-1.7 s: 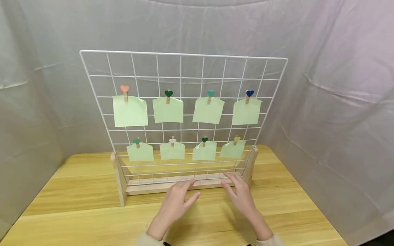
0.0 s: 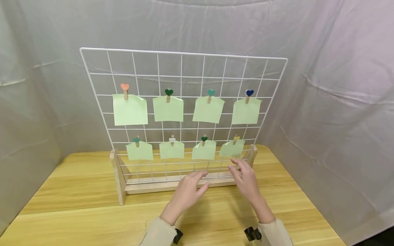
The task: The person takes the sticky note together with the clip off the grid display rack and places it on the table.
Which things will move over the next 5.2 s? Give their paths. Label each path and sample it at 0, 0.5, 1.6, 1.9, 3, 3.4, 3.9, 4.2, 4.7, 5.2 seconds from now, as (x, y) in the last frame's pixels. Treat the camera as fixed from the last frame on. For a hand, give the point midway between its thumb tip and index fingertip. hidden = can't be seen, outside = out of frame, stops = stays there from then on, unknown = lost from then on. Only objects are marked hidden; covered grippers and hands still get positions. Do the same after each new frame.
left hand: (210, 177) (214, 175) (223, 167) (224, 163) (224, 151) (227, 150) stops
right hand: (231, 163) (233, 158) (234, 148) (235, 145) (238, 134) (236, 134) stops

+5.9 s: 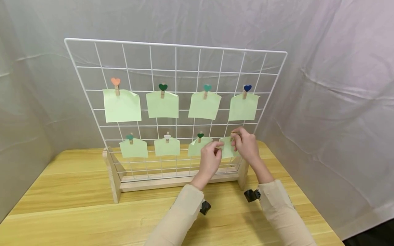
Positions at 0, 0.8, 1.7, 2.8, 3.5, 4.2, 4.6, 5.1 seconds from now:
light green sticky note: (229, 148) (229, 149) (231, 153) (229, 162) (230, 168) (229, 173) (230, 177) (232, 180)
yellow heart wooden clip: (233, 136) (234, 136) (242, 136) (243, 147) (244, 155) (243, 162) (244, 166) (244, 170)
left hand: (223, 147) (223, 147) (223, 151) (220, 161) (222, 167) (221, 171) (222, 175) (224, 177)
right hand: (233, 133) (234, 134) (243, 133) (245, 144) (245, 152) (247, 160) (247, 164) (247, 168)

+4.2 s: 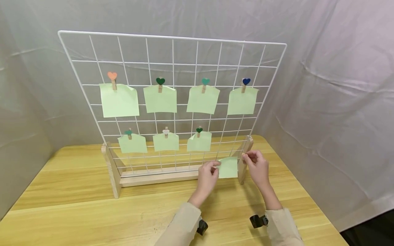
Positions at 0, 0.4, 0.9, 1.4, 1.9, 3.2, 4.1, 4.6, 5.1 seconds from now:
light green sticky note: (228, 168) (229, 171) (231, 174) (232, 177) (234, 181) (244, 192) stops
yellow heart wooden clip: (243, 157) (244, 161) (244, 165) (244, 169) (247, 174) (255, 182) (256, 187) stops
left hand: (220, 166) (221, 170) (223, 172) (224, 175) (226, 179) (235, 192) stops
right hand: (246, 155) (247, 159) (247, 163) (247, 167) (249, 172) (258, 178) (257, 184) stops

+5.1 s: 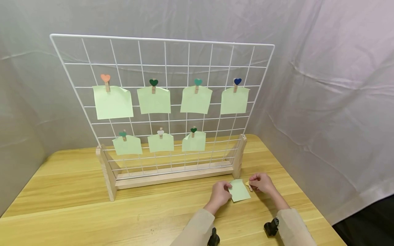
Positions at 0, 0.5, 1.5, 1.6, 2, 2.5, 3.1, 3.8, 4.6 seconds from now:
left hand: (232, 192) (228, 190) (221, 180) (221, 180) (218, 176) (216, 173) (214, 169) (209, 164) (204, 161)
right hand: (249, 182) (252, 180) (246, 172) (245, 171) (240, 169) (235, 167) (230, 161) (222, 155) (214, 151)

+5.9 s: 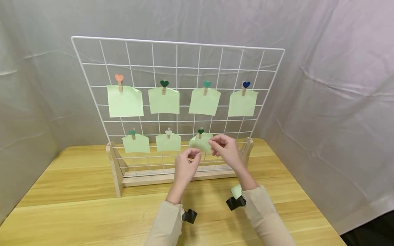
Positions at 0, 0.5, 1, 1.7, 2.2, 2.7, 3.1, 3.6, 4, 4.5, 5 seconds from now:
left hand: (201, 153) (195, 148) (192, 145) stops
right hand: (211, 142) (207, 135) (205, 130) (202, 127) (200, 127) (200, 129) (200, 129) (200, 129) (200, 130) (201, 131) (203, 130)

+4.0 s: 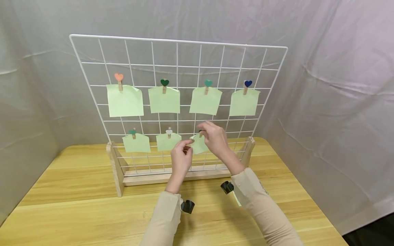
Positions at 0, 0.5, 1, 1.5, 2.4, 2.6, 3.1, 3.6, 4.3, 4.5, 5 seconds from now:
light green sticky note: (199, 145) (200, 146) (200, 147) (201, 147) (203, 151) (203, 153) (203, 156) (204, 159) (206, 164) (207, 165) (209, 169)
dark green heart wooden clip: (201, 133) (201, 134) (201, 134) (204, 132) (207, 136) (208, 137) (211, 143) (213, 149) (216, 157) (218, 158) (221, 163)
left hand: (193, 145) (192, 146) (192, 147) (191, 149) (193, 153) (193, 155) (193, 159) (195, 162) (197, 166) (197, 168) (199, 171)
right hand: (201, 129) (201, 131) (204, 130) (205, 128) (209, 134) (211, 135) (214, 141) (217, 147) (220, 155) (221, 156) (225, 161)

